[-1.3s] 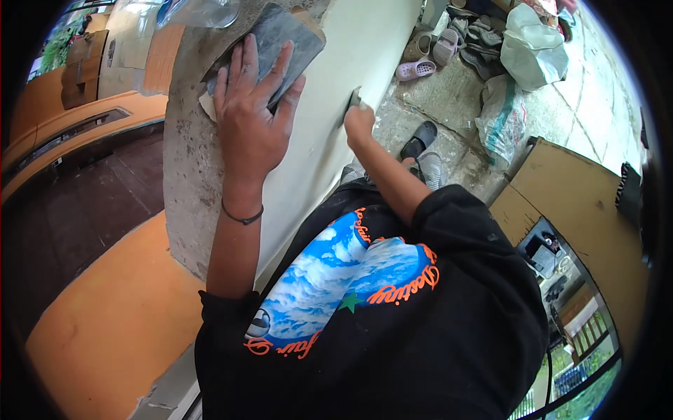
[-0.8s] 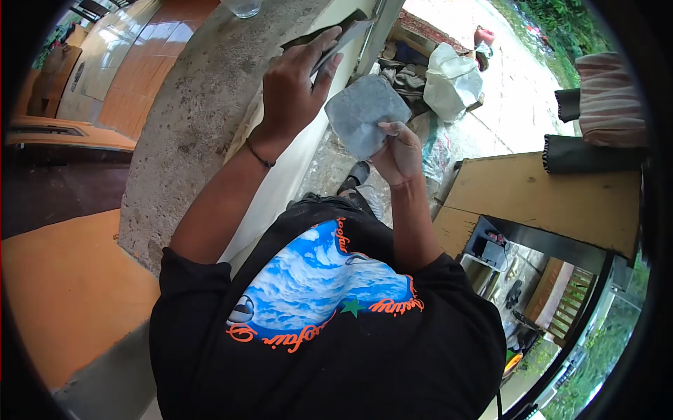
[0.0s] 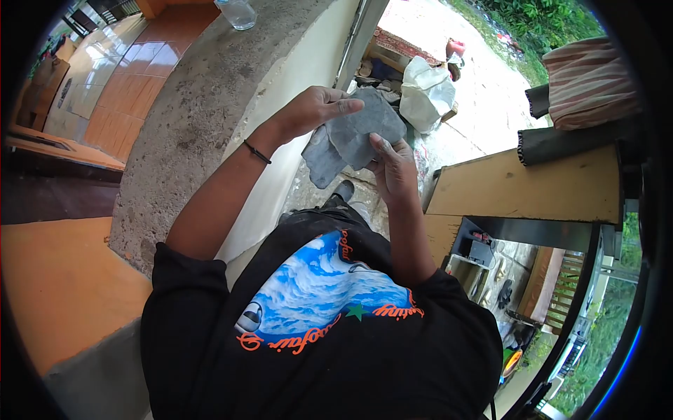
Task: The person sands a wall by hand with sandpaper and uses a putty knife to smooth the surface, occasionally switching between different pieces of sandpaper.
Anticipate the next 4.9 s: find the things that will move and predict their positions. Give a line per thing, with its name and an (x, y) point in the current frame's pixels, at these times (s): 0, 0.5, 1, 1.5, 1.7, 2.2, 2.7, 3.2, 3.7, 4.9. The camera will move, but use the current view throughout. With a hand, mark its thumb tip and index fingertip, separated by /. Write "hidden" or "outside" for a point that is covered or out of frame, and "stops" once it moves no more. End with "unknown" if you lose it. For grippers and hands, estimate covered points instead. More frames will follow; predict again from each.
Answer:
small square gray sandpaper piece with tan back: (366, 126) (361, 115) (354, 95) (330, 46) (331, 4) outside (358, 7) (355, 6) hidden (344, 0)
bunch of larger worn gray sandpaper sheets: (326, 157) (330, 150) (343, 144) (369, 112) (349, 117) (289, 161) (327, 98) (353, 45) (356, 38) (363, 22)
left hand: (363, 111)/(357, 110) (354, 110)/(348, 105) (348, 86)/(344, 83) (332, 58)/(329, 50) (319, 28)/(339, 0) (350, 2)/outside (378, 19)/outside (372, 18)/outside unknown
right hand: (378, 135)/(372, 125) (405, 125)/(386, 115) (409, 117)/(361, 107) (390, 105)/(370, 99) (359, 107)/(349, 108) (293, 150)/(282, 160) (329, 96)/(320, 104) (353, 46)/(347, 49) (355, 38)/(347, 41) (361, 23)/(354, 25)

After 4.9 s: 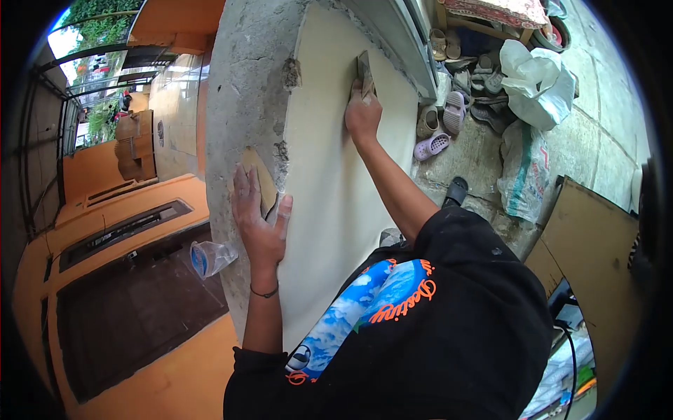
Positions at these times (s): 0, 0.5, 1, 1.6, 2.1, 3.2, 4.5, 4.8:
small square gray sandpaper piece with tan back: (259, 181) (246, 188) (245, 192) (330, 340) (300, 380) (326, 356) (296, 340) (292, 285)
bunch of larger worn gray sandpaper sheets: (364, 76) (335, 69) (417, 248) (400, 289) (291, 354) (346, 375) (261, 351) (261, 351)
left hand: (293, 197)/(254, 168) (285, 199)/(247, 172) (287, 204)/(253, 185) (315, 342)/(326, 326) (290, 380)/(293, 371) (335, 366)/(331, 359) (278, 355)/(267, 347) (277, 355)/(266, 348)
right hand: (357, 86)/(356, 84) (328, 78)/(332, 65) (415, 247)/(423, 242) (389, 287)/(398, 263) (299, 363)/(296, 352) (347, 362)/(331, 353) (293, 341)/(288, 334) (282, 294)/(281, 271)

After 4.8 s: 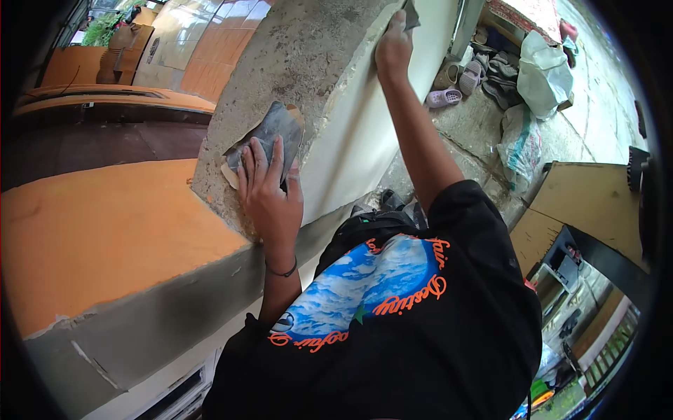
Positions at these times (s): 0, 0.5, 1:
small square gray sandpaper piece with tan back: (407, 18) (418, 19) (431, 4)
bunch of larger worn gray sandpaper sheets: (265, 145) (263, 146) (328, 43)
left hand: (295, 164)/(279, 137) (296, 172)/(283, 134) (359, 74)/(361, 35)
right hand: (398, 14)/(389, 10) (410, 18)/(402, 20) outside/(419, 2)

